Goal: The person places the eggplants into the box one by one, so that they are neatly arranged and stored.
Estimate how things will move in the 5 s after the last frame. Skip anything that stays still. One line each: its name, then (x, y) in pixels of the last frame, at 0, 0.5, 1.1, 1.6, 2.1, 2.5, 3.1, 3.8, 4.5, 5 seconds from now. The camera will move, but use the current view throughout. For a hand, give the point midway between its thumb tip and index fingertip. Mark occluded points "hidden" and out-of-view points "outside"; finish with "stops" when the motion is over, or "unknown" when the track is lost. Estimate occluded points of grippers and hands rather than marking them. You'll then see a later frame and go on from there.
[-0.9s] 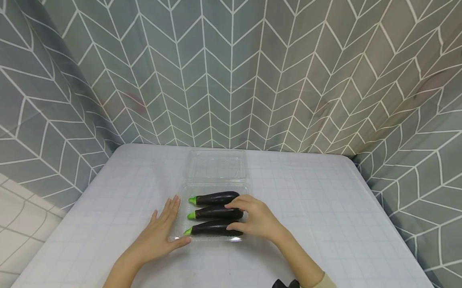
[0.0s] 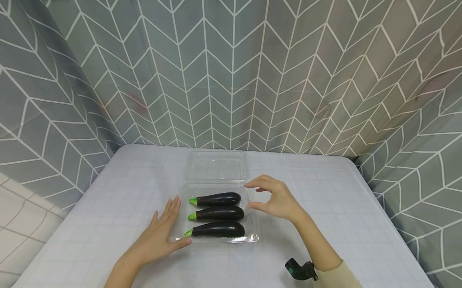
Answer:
clear plastic clamshell box with hinged lid: (217, 198) (217, 198) (217, 198) (217, 198) (217, 198) (217, 198) (218, 197) (217, 191) (215, 205) (216, 210)
right hand: (246, 199) (253, 187) (253, 183) (250, 181) (246, 177) (246, 177) (247, 176) (248, 176) (259, 207) (263, 234)

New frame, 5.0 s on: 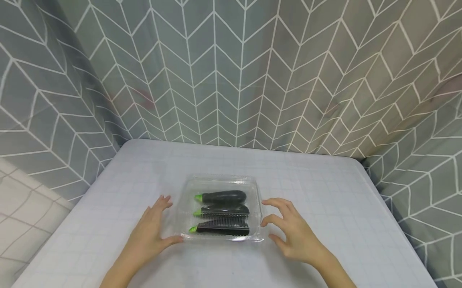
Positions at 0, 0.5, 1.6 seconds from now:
left hand: (175, 225) (174, 243) unknown

